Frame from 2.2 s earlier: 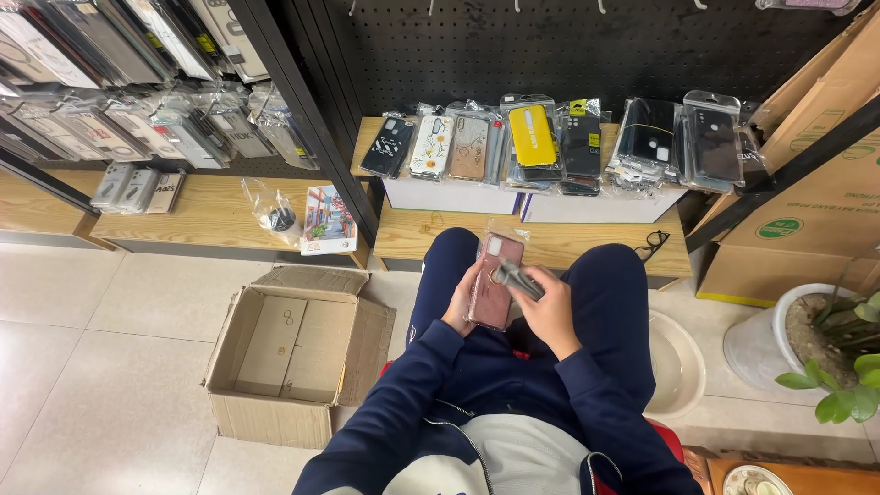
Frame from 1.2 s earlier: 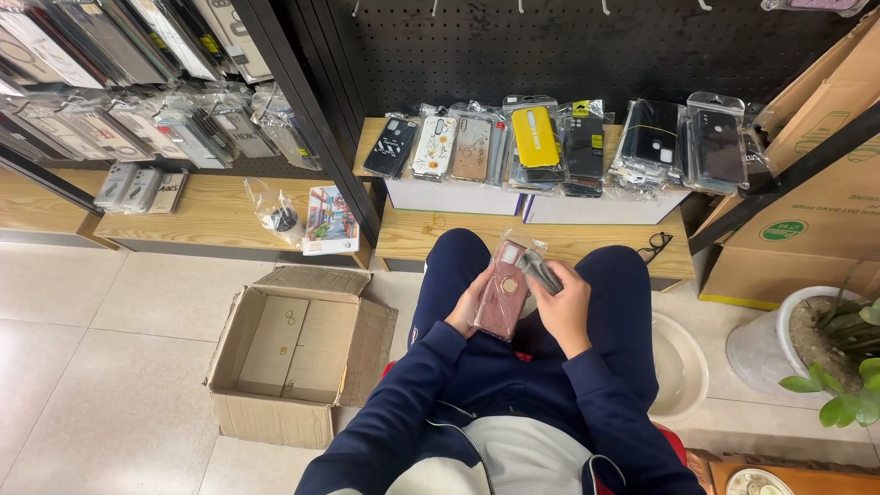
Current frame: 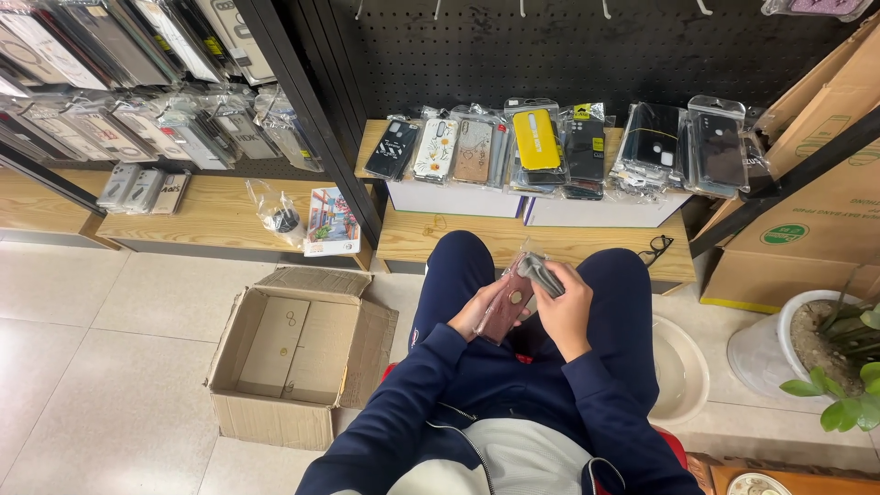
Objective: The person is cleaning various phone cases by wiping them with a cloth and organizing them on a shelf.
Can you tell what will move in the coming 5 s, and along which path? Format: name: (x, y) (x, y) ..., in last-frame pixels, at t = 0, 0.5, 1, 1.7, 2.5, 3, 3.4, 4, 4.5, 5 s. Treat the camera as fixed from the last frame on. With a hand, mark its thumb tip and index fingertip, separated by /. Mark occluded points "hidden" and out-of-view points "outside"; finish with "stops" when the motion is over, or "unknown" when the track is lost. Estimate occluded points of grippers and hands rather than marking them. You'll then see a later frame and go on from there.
pink phone case with gold ring: (510, 301) (507, 299) (509, 304) (500, 285) (489, 279) (514, 304) (508, 297) (491, 280) (499, 287) (488, 279)
gray folded cloth: (539, 275) (530, 281) (537, 278) (526, 285) (512, 291) (542, 276) (545, 273) (534, 278) (544, 274) (525, 282)
left hand: (513, 275)/(526, 281) (516, 273)/(527, 282) (511, 273)/(525, 286) (495, 255)/(514, 264) (471, 253)/(498, 256) (518, 272)/(533, 283) (506, 266)/(525, 278) (473, 257)/(497, 260) (483, 263)/(501, 267) (470, 255)/(492, 259)
right hand: (536, 276)/(538, 266) (520, 281)/(525, 274) (529, 279)/(533, 273) (517, 286)/(523, 279) (503, 296)/(507, 287) (533, 276)/(539, 268) (535, 274)/(542, 266) (521, 283)/(528, 274) (533, 277)/(539, 269) (512, 289)/(520, 277)

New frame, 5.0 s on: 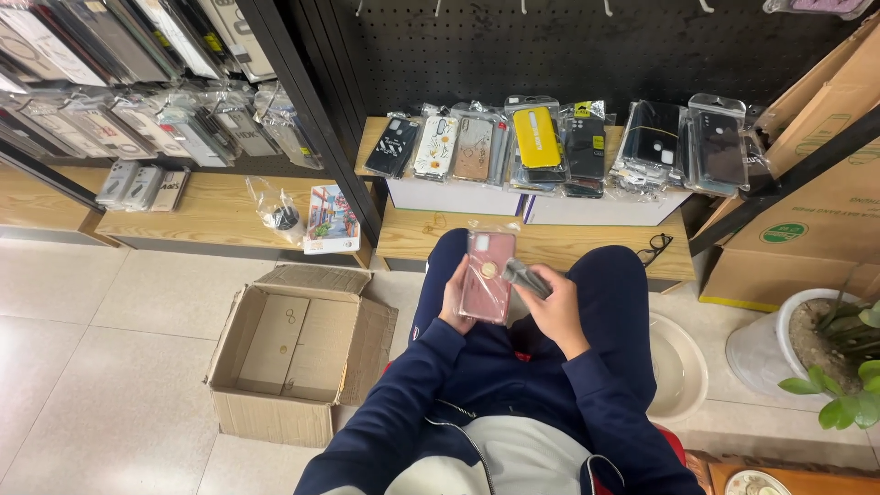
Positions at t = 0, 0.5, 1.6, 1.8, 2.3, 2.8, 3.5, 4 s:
pink phone case with gold ring: (488, 276) (482, 272) (502, 298) (499, 281) (500, 293) (509, 297) (494, 281) (493, 280)
gray folded cloth: (525, 279) (515, 289) (526, 278) (500, 301) (521, 282) (544, 270) (530, 277) (536, 274)
left hand: (470, 252)/(493, 256) (460, 252)/(485, 254) (510, 276)/(520, 278) (495, 267)/(510, 270) (498, 264)/(521, 277) (520, 283)/(523, 271) (480, 255)/(501, 264) (478, 256)/(500, 261)
right hand: (512, 286)/(520, 274) (504, 299)/(507, 287) (516, 284)/(519, 274) (492, 308)/(492, 296) (512, 284)/(514, 274) (535, 270)/(541, 261) (520, 282)/(526, 272) (524, 280)/(529, 270)

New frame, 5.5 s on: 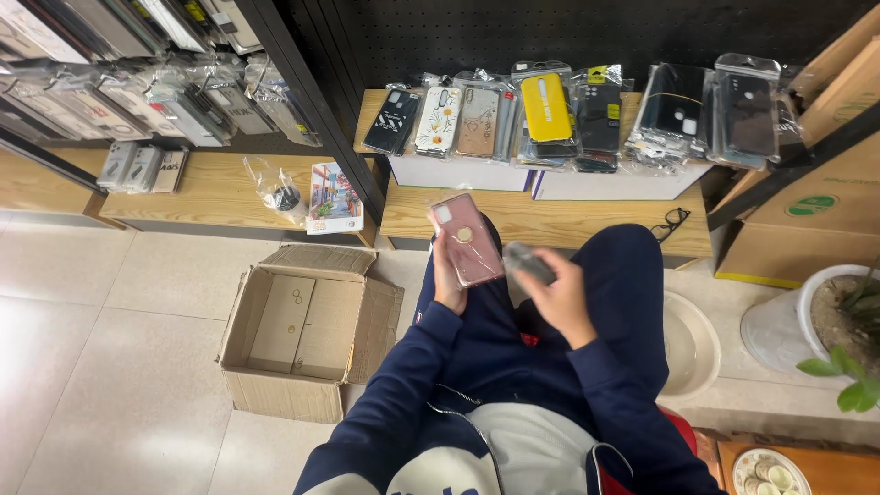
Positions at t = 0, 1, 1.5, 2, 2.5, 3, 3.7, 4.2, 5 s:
pink phone case with gold ring: (466, 241) (401, 235) (416, 225) (422, 218) stops
gray folded cloth: (527, 267) (542, 257) (539, 253) (537, 254) (534, 254) (531, 254) (524, 261) (556, 254) (536, 263)
black phone case with white lettering: (393, 120) (393, 120) (393, 120) (393, 120) (392, 117) (381, 100) (470, 232) (508, 255) (517, 265)
left hand: (438, 225)/(461, 223) (408, 235)/(385, 230) (417, 216)/(402, 217) (401, 203)/(399, 201) (397, 129)/(372, 106) (392, 117)/(362, 90) (479, 222)/(479, 219) (510, 258)/(506, 239) (501, 244)/(522, 253)
right hand: (516, 273)/(522, 260) (545, 244)/(549, 241) (544, 244)/(538, 247) (543, 243)/(537, 248) (539, 242)/(534, 248) (535, 243)/(538, 257) (529, 250)/(530, 242) (552, 248)/(558, 241) (529, 267)/(532, 260)

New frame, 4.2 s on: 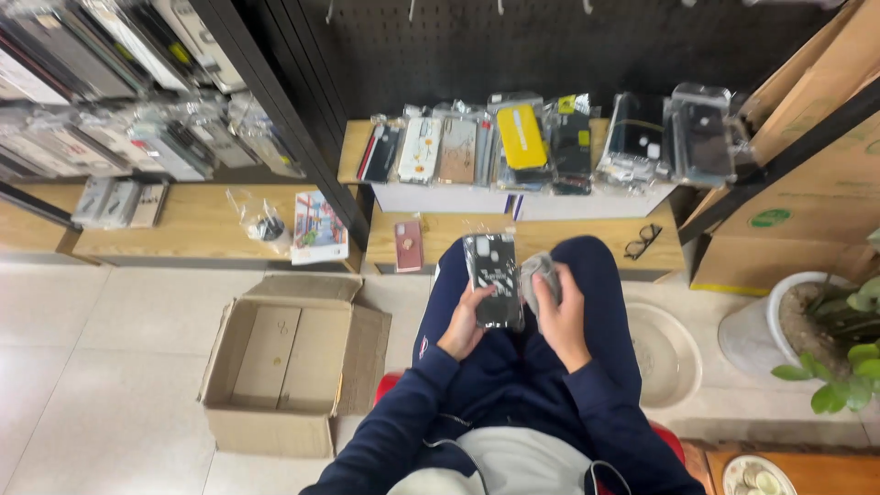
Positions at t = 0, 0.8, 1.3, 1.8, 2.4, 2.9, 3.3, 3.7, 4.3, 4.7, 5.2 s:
gray folded cloth: (539, 279) (521, 289) (520, 292) (514, 292) (503, 304) (511, 296) (503, 301) (514, 294) (523, 288) (530, 282) (496, 310)
black phone case with white lettering: (494, 281) (502, 290) (503, 290) (496, 286) (489, 280) (498, 283) (495, 283) (502, 290) (508, 302) (512, 306) (490, 280)
left hand: (495, 284)/(491, 266) (486, 272)/(506, 279) (488, 272)/(513, 282) (481, 268)/(507, 275) (472, 269)/(500, 276) (477, 281)/(500, 284) (477, 277)/(500, 278) (485, 282)/(501, 283) (503, 286)/(517, 287) (512, 286)/(527, 288) (449, 272)/(490, 269)
right hand: (535, 274)/(541, 266) (514, 293)/(517, 287) (516, 294)/(512, 289) (514, 296)/(512, 287) (507, 306)/(504, 299) (512, 304)/(513, 292) (503, 302)/(503, 298) (512, 295)/(513, 291) (519, 292)/(519, 287) (528, 285)/(529, 282) (494, 311)/(491, 305)

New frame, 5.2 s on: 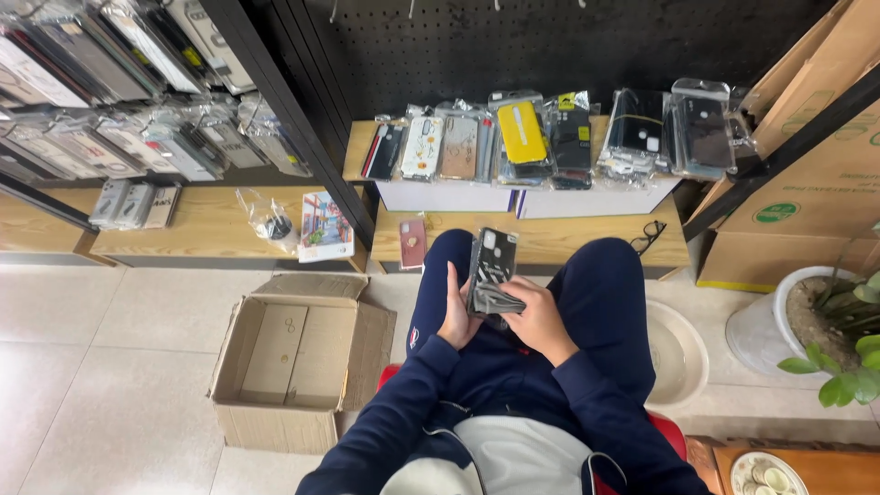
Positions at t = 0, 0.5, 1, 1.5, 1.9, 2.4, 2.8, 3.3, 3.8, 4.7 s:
gray folded cloth: (496, 300) (496, 306) (539, 272) (553, 265) (517, 287) (528, 277) (542, 270) (558, 263) (561, 265) (531, 279)
black phone case with white lettering: (492, 274) (480, 271) (501, 279) (508, 285) (485, 267) (515, 288) (519, 290) (521, 287) (521, 285) (496, 280)
left hand: (450, 263)/(492, 262) (459, 261)/(484, 256) (484, 268)/(505, 272) (491, 274)/(511, 279) (472, 261)/(493, 258) (524, 321)/(522, 275) (516, 320)/(517, 272) (513, 315)/(522, 268) (509, 314)/(530, 269) (499, 283)/(504, 277)
right hand: (495, 301)/(492, 294) (493, 311)/(488, 301) (531, 285)/(534, 274) (542, 270)/(545, 262) (511, 296)/(510, 287) (522, 281)/(523, 276) (531, 273)/(536, 269) (549, 267)/(553, 260) (554, 268)/(558, 262) (525, 283)/(528, 276)

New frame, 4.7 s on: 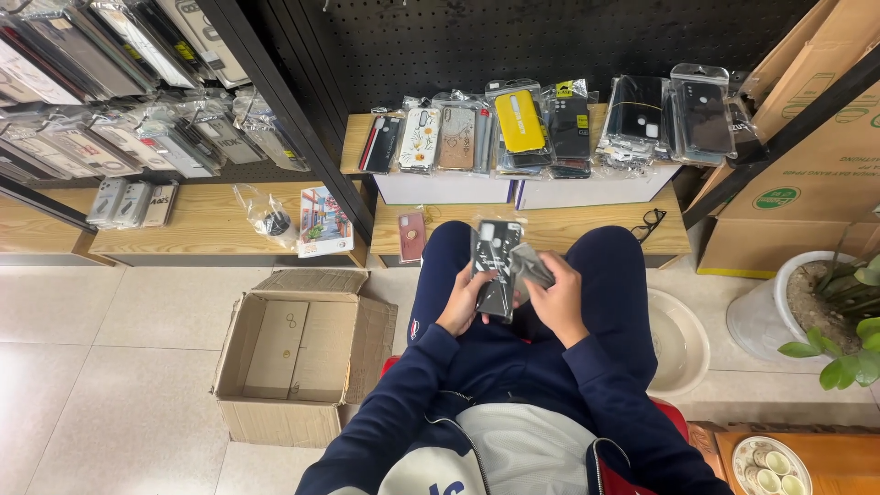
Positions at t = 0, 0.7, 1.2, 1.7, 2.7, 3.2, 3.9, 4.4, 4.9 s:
gray folded cloth: (531, 267) (520, 273) (510, 280) (514, 278) (538, 260) (540, 258) (516, 276) (522, 270) (535, 264)
black phone case with white lettering: (496, 268) (489, 262) (505, 269) (505, 268) (506, 280) (506, 280) (501, 269) (502, 259) (491, 250)
left hand: (499, 271)/(503, 265) (476, 260)/(488, 261) (487, 262)/(505, 270) (496, 267)/(515, 284) (496, 271)/(517, 273) (504, 278)/(517, 265) (493, 277)/(499, 263) (495, 270)/(493, 245) (494, 259)/(480, 238)
right hand: (525, 272)/(528, 264) (521, 279)/(520, 271) (505, 281)/(505, 274) (506, 279)/(504, 275) (534, 265)/(534, 261) (534, 267)/(536, 260) (508, 280)/(509, 276) (513, 276)/(516, 268) (524, 273)/(534, 261)

